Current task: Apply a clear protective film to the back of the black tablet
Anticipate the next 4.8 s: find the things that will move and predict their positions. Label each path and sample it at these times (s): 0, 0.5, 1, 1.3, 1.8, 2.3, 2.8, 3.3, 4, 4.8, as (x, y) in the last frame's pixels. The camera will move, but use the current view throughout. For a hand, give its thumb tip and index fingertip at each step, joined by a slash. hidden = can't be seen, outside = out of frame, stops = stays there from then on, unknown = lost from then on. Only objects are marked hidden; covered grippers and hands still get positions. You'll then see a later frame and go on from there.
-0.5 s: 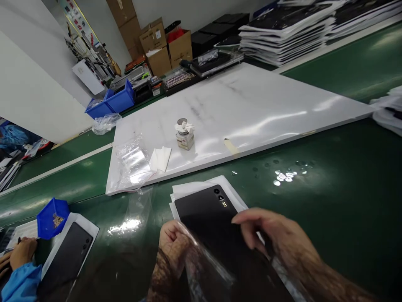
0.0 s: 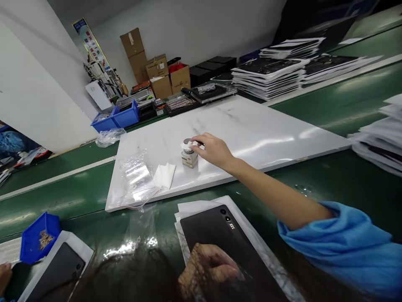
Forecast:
clear protective film: (213, 288) (210, 283) (208, 277) (209, 277) (204, 270) (197, 270) (223, 271) (198, 273) (195, 271) (216, 272)
crumpled white wipe: (190, 146) (209, 206) (202, 231) (207, 231) (206, 228) (205, 220) (228, 236) (207, 227) (209, 219) (215, 228)
black tweezers: (246, 213) (221, 170) (229, 206) (239, 226) (237, 232) (240, 240) (241, 226) (238, 225) (240, 220) (236, 234)
right hand: (192, 145)/(189, 144) (196, 173)/(208, 178) (206, 206)/(211, 209) (216, 224)/(215, 224) (214, 233)/(207, 222) (218, 228)/(211, 228) (216, 221)/(215, 230) (212, 229)/(204, 217) (216, 216)/(217, 226) (214, 227)/(207, 219)

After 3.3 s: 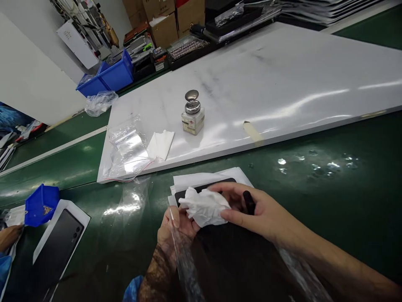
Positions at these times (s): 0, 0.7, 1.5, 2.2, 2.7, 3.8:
clear protective film: (188, 258) (185, 255) (212, 262) (207, 262) (204, 262) (191, 259)
crumpled white wipe: (205, 206) (210, 198) (217, 210) (216, 216) (221, 215) (212, 202)
black tweezers: (249, 202) (254, 198) (244, 212) (254, 204) (250, 202) hidden
left hand: (174, 221)/(177, 227) (169, 214)/(170, 223) (192, 225)/(194, 228) (194, 235)/(196, 237) (189, 225)/(191, 233) (181, 225)/(184, 229)
right hand: (213, 207)/(205, 190) (220, 193)/(219, 202) (215, 203)/(207, 193) (213, 210)/(221, 207) (214, 197)/(215, 191) unknown

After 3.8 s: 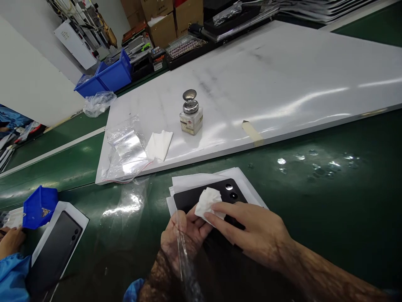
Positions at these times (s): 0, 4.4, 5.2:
crumpled white wipe: (209, 204) (223, 201) (243, 166)

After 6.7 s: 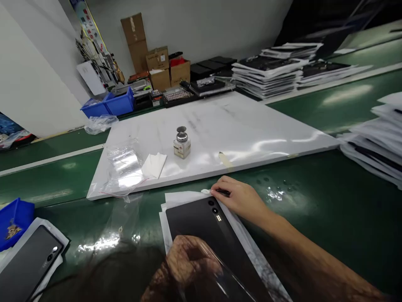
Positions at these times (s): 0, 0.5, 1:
clear protective film: (210, 270) (207, 242) (212, 249)
crumpled white wipe: (207, 192) (181, 135) (184, 136)
black tweezers: (224, 193) (187, 134) (248, 206)
left hand: (221, 266)/(221, 268) (201, 230)/(199, 235) (204, 233)/(203, 238)
right hand: (210, 185)/(210, 192) (180, 132)/(179, 134) (244, 191)/(241, 214)

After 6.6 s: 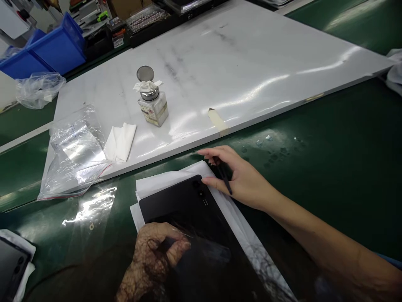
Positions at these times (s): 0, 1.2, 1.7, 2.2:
black tweezers: (224, 176) (251, 185) (225, 188) (275, 203)
right hand: (200, 176)/(193, 154) (215, 171)/(219, 170) (200, 179)/(212, 183) (238, 194)/(228, 198)

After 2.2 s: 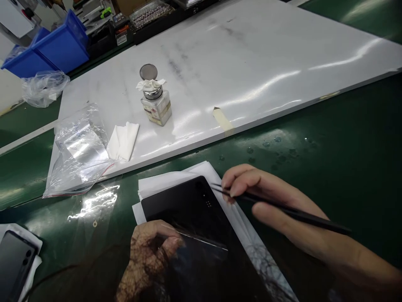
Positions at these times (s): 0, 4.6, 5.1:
black tweezers: (283, 209) hidden (227, 179)

